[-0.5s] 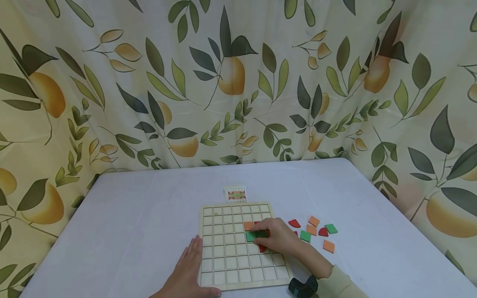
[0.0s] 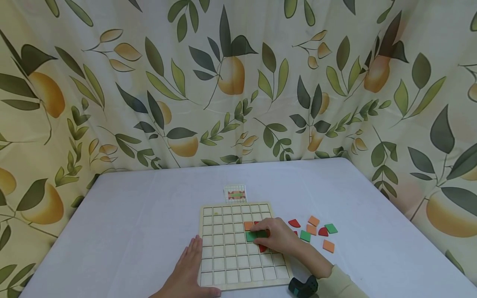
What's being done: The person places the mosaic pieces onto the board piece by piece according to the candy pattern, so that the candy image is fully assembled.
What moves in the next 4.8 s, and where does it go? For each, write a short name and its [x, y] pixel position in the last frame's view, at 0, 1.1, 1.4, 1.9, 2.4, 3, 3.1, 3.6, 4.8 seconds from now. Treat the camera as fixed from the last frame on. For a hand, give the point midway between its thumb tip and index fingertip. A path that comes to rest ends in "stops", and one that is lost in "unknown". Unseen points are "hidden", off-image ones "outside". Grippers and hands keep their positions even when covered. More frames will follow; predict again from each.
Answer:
right hand: [259, 236] [270, 232] [278, 231] [294, 225] [309, 221] [316, 220] [317, 220] [320, 220] [322, 219]

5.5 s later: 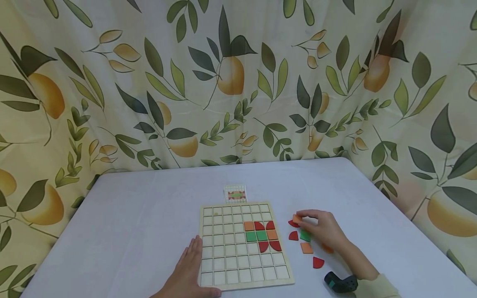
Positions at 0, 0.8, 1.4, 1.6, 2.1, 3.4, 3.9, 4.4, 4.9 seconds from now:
orange square tile: [297, 219] [282, 225] [270, 230] [267, 233] [260, 242] [253, 247] stops
right hand: [304, 218] [288, 225] [276, 231] [273, 234] [265, 242] [259, 247] [259, 248] [262, 245] [279, 238]

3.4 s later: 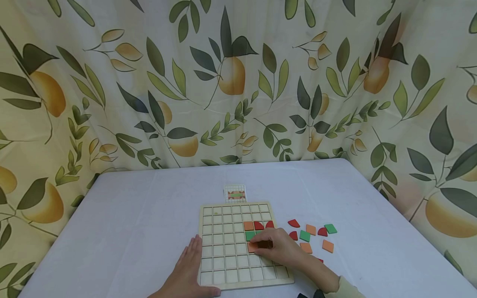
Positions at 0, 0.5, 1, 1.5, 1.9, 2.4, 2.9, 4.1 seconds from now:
right hand: [259, 247] [259, 247] [262, 245] [279, 238] [291, 234] [302, 230] [313, 228] [317, 228]

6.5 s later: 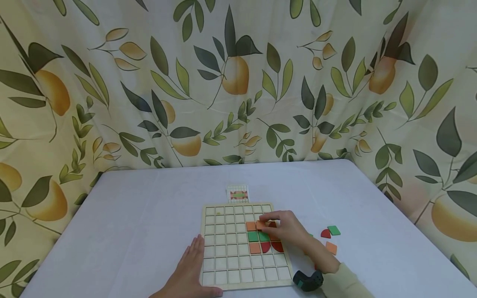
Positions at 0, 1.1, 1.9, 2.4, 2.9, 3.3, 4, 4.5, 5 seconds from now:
orange square tile: [261, 225] [245, 226] stops
right hand: [267, 223] [251, 225] [247, 225] [248, 224] [261, 223] [273, 221] [294, 228] [305, 232] [312, 239]

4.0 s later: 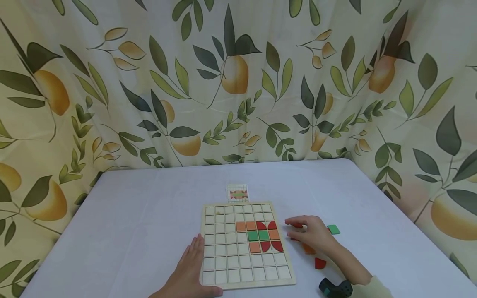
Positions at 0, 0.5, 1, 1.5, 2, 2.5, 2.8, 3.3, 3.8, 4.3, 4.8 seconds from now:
green square tile: [308, 236] [308, 236] [308, 236] [307, 236] [307, 235] [307, 234] [295, 232] [280, 231] [267, 232] [255, 235] [246, 237]
right hand: [293, 227] [305, 231] [312, 239] [314, 239] [315, 235] [313, 233] [303, 231] [287, 231] [272, 230] [259, 234] [254, 236]

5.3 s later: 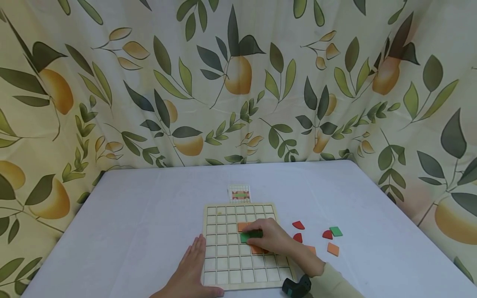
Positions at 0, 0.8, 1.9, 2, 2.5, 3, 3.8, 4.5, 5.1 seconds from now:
orange square tile: [312, 249] [312, 249] hidden hidden hidden hidden [310, 249] [311, 248] [296, 240]
right hand: [252, 237] [251, 236] [281, 238] [286, 239] [300, 242] [308, 245] [315, 248] [315, 246] [300, 239]

